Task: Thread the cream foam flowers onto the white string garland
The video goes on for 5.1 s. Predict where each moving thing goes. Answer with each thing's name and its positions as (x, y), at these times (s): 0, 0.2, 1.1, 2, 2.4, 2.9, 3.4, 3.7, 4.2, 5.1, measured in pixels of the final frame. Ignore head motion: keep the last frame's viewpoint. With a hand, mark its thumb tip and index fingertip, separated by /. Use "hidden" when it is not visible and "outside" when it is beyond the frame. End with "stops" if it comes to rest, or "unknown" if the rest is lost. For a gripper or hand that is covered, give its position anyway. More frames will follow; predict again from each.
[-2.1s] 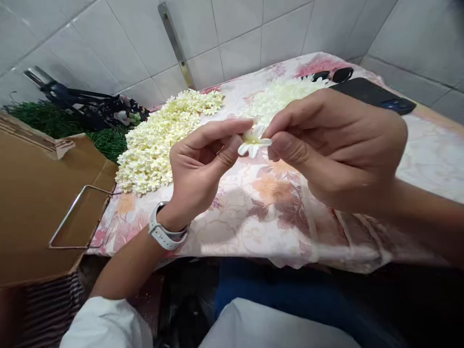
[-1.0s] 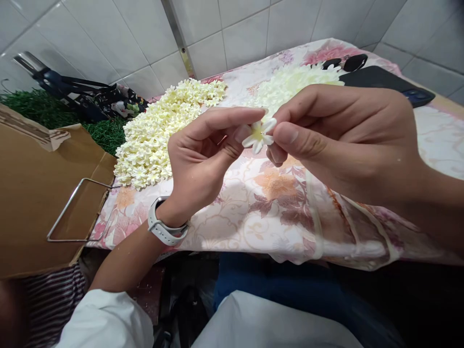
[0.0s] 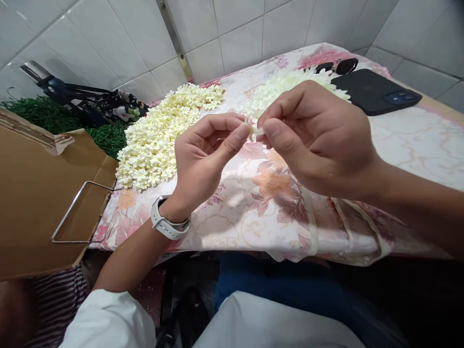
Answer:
cream foam flower: (253, 130) (237, 116) (251, 134) (255, 130) (255, 128) (257, 120) (255, 130) (258, 128) (256, 133) (247, 137)
left hand: (258, 131)/(244, 131) (246, 122)/(232, 125) (262, 132)/(239, 139) (270, 134)/(257, 132) (263, 130)/(244, 129) (240, 127)/(239, 132) (259, 137)/(248, 129) (262, 131)/(253, 135) (265, 136)/(253, 137) (248, 130)/(240, 136)
right hand: (253, 141)/(271, 136) (261, 120)/(273, 131) (258, 141)/(268, 153) (259, 132)/(267, 147) (262, 133)/(269, 147) (268, 125)/(281, 136) (266, 132)/(268, 148) (263, 134)/(268, 149) (271, 129)/(274, 145) (258, 114)/(282, 124)

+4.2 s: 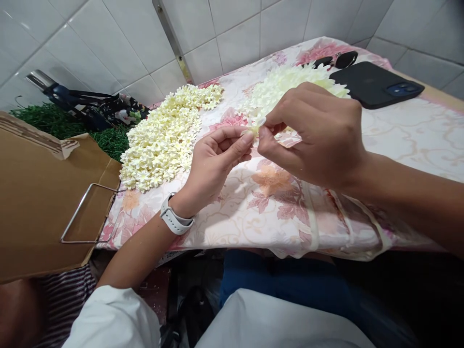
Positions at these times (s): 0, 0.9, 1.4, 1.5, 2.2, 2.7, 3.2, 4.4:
left hand: (262, 134)/(250, 135) (245, 129)/(238, 135) (274, 112)/(273, 113) (280, 123)/(288, 108) (334, 312)/(331, 286) (316, 292)/(312, 272) (421, 300)/outside (362, 335)/(333, 266)
right hand: (267, 127)/(271, 142) (255, 112)/(278, 121) (328, 57)/(396, 54) (441, 0)/outside outside outside unknown

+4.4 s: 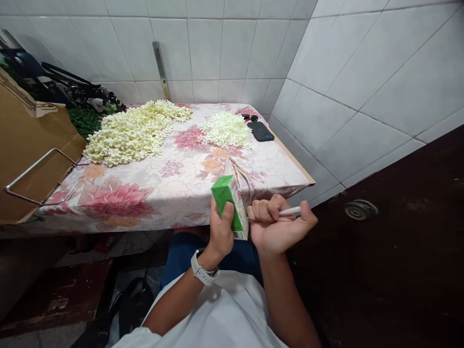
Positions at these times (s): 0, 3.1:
green drink carton: (231, 206) (197, 159)
left hand: (226, 197)/(230, 195) (206, 166)/(192, 158)

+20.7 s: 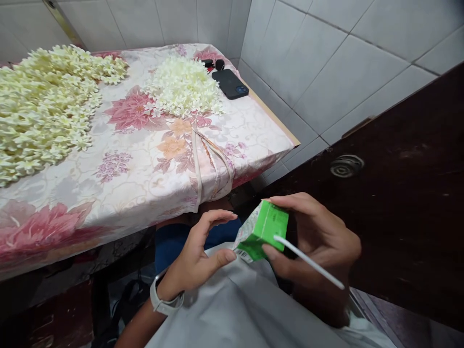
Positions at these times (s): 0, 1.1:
green drink carton: (262, 231) (267, 210)
white drinking straw: (309, 261) (273, 217)
right hand: (264, 238)/(273, 199) (267, 206)/(273, 200)

